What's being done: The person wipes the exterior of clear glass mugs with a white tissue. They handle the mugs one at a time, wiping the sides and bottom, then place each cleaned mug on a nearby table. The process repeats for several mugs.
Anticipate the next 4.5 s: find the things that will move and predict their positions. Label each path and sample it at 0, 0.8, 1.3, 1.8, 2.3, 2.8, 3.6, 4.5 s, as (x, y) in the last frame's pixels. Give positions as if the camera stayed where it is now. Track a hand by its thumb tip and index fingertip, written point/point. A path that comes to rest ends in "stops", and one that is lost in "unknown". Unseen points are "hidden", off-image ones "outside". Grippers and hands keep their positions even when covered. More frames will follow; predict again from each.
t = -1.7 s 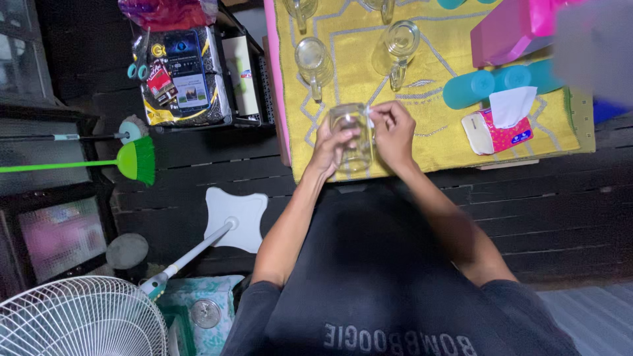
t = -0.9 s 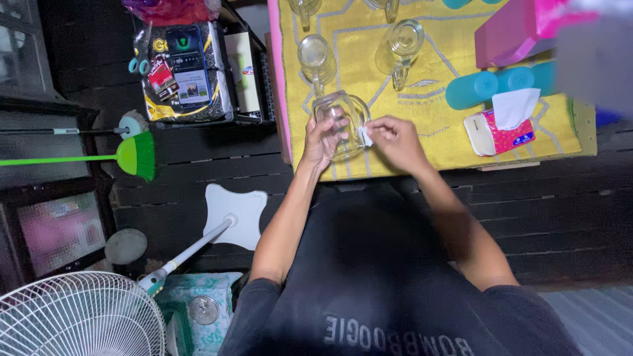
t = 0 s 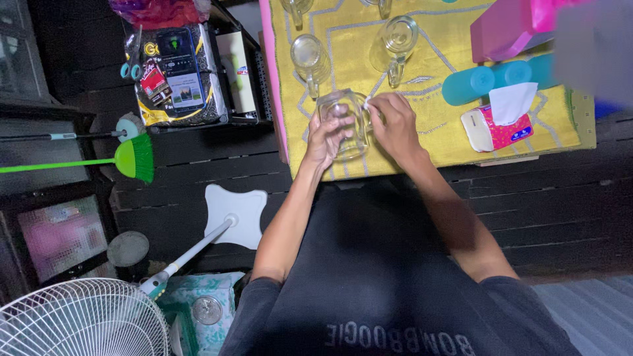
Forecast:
clear glass mug: (343, 124) (341, 127) (343, 130) (348, 134) (343, 125) (344, 129) (343, 141) (337, 133)
crumpled white tissue: (367, 103) (379, 113) (374, 118) (363, 108) (360, 122) (360, 122) (363, 126) (363, 142)
left hand: (339, 120)/(339, 96) (329, 124)/(341, 104) (343, 125)/(334, 103) (345, 125)/(340, 105) (343, 118)/(335, 100) (333, 123)/(330, 97) (320, 127)/(336, 102) (335, 134)/(326, 97)
right hand: (371, 107)/(371, 103) (382, 113)/(379, 107) (377, 116)/(375, 109) (366, 109)/(364, 104) (363, 124)/(361, 119) (364, 119)/(361, 115) (368, 123)/(364, 121) (364, 138)/(361, 134)

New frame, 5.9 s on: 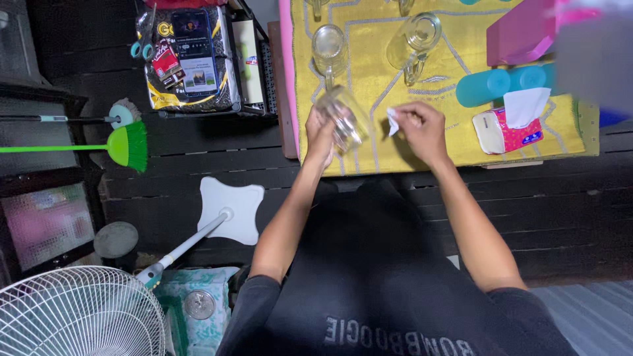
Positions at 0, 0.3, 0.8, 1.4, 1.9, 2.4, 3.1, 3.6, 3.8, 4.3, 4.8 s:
clear glass mug: (342, 119) (346, 117) (343, 110) (352, 114) (346, 108) (351, 107) (352, 114) (352, 117) (354, 116) (355, 119) (384, 131)
crumpled white tissue: (393, 121) (368, 136) (348, 131) (363, 135) (367, 125) (351, 143) (365, 133) (377, 116) (364, 120) (384, 134) (428, 134)
left hand: (344, 109)/(333, 96) (337, 101)/(338, 99) (332, 99)/(336, 97) (344, 103)/(345, 99) (337, 99)/(334, 94) (344, 98)/(339, 96) (340, 98)/(345, 102) (341, 101)/(348, 102) (342, 101)/(349, 101) (345, 105)/(349, 107) (387, 125)/(385, 106)
right hand: (396, 116)/(395, 113) (379, 138)/(372, 130) (355, 131)/(352, 125) (363, 143)/(363, 134) (375, 126)/(368, 120) (355, 147)/(359, 141) (367, 151)/(370, 146) (383, 122)/(386, 120) (372, 135)/(373, 130) (389, 138)/(394, 129) (429, 141)/(430, 130)

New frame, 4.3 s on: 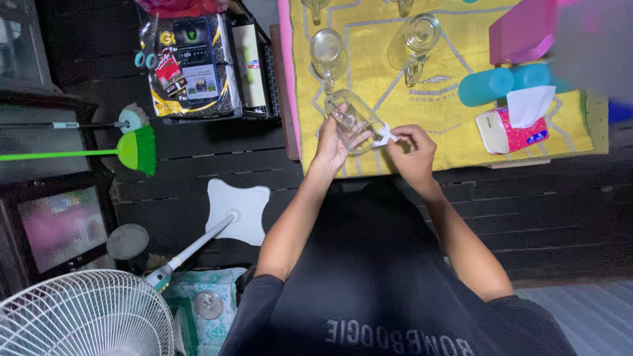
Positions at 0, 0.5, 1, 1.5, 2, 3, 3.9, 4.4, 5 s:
clear glass mug: (354, 121) (383, 133) (469, 159) (576, 210) outside outside outside outside outside
crumpled white tissue: (384, 135) (429, 135) (486, 175) (593, 230) outside outside outside outside outside
left hand: (343, 107)/(348, 109) (386, 126)/(385, 107) (478, 181)/(493, 130) (596, 242)/(632, 192) outside outside outside outside outside
right hand: (388, 139)/(393, 130) (429, 141)/(431, 130) (495, 182)/(497, 168) (584, 230)/(594, 220) outside outside outside outside outside

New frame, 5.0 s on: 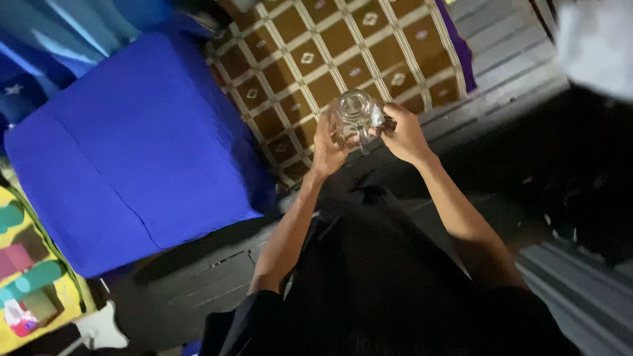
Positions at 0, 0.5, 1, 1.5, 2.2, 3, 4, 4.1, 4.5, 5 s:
clear glass mug: (354, 116) (337, 62) (327, 26) (321, 11) (326, 6) (326, 6) hidden hidden hidden hidden
crumpled white tissue: (378, 117) (356, 54) (343, 15) (340, 4) (339, 96) (246, 255) (163, 340) (156, 346) outside outside
left hand: (361, 141)/(338, 102) (343, 82)/(314, 44) (327, 44)/(303, 10) (322, 33)/outside (328, 121)/(316, 107) (255, 280)/(236, 287) (170, 353)/outside outside outside outside
right hand: (369, 129)/(371, 104) (349, 65)/(347, 43) (333, 30)/(333, 0) (342, 15)/outside (343, 103)/(338, 94) (249, 256)/(241, 256) (164, 336)/(161, 340) (158, 342)/(155, 348) outside outside

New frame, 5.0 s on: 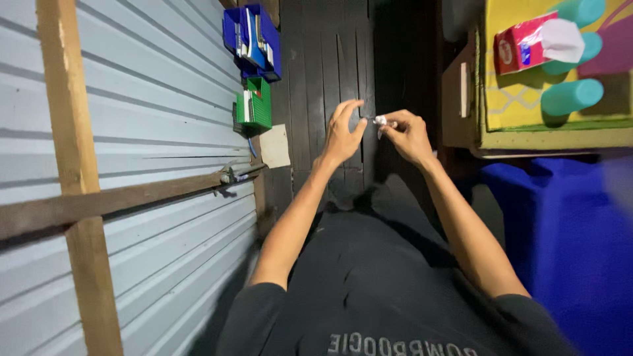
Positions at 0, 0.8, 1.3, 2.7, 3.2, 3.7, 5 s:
crumpled white tissue: (381, 122) (411, 11) outside outside outside outside outside
left hand: (363, 120)/(360, 101) outside outside outside outside outside outside
right hand: (382, 128)/(382, 119) (409, 14)/(420, 4) outside outside outside outside outside

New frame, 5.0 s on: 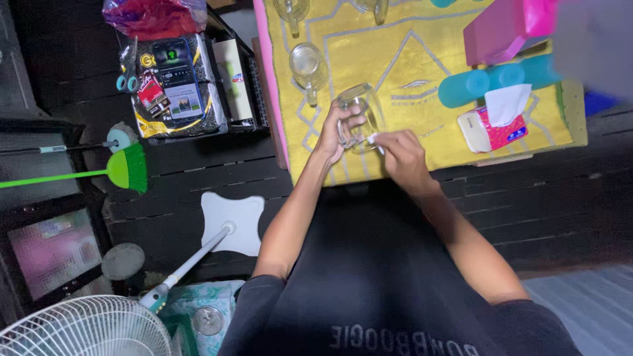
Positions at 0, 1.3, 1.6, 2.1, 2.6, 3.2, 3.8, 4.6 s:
clear glass mug: (360, 117) (389, 118) (384, 118) (384, 119) (381, 112) (361, 122) (362, 121) (365, 128)
crumpled white tissue: (375, 141) (402, 102) (392, 114) (391, 108) (398, 98) (368, 108) (379, 103) (379, 103)
left hand: (346, 110)/(350, 99) (367, 114)/(378, 94) (359, 111)/(380, 98) (366, 111)/(370, 93) (355, 107)/(358, 88) (360, 111)/(347, 97) (349, 111)/(351, 100) (366, 123)/(351, 96)
right hand: (385, 143)/(378, 139) (403, 102)/(405, 95) (393, 119)/(395, 107) (392, 102)/(387, 97) (401, 98)/(403, 91) (382, 108)/(375, 103) (385, 101)/(380, 96) (384, 102)/(381, 101)

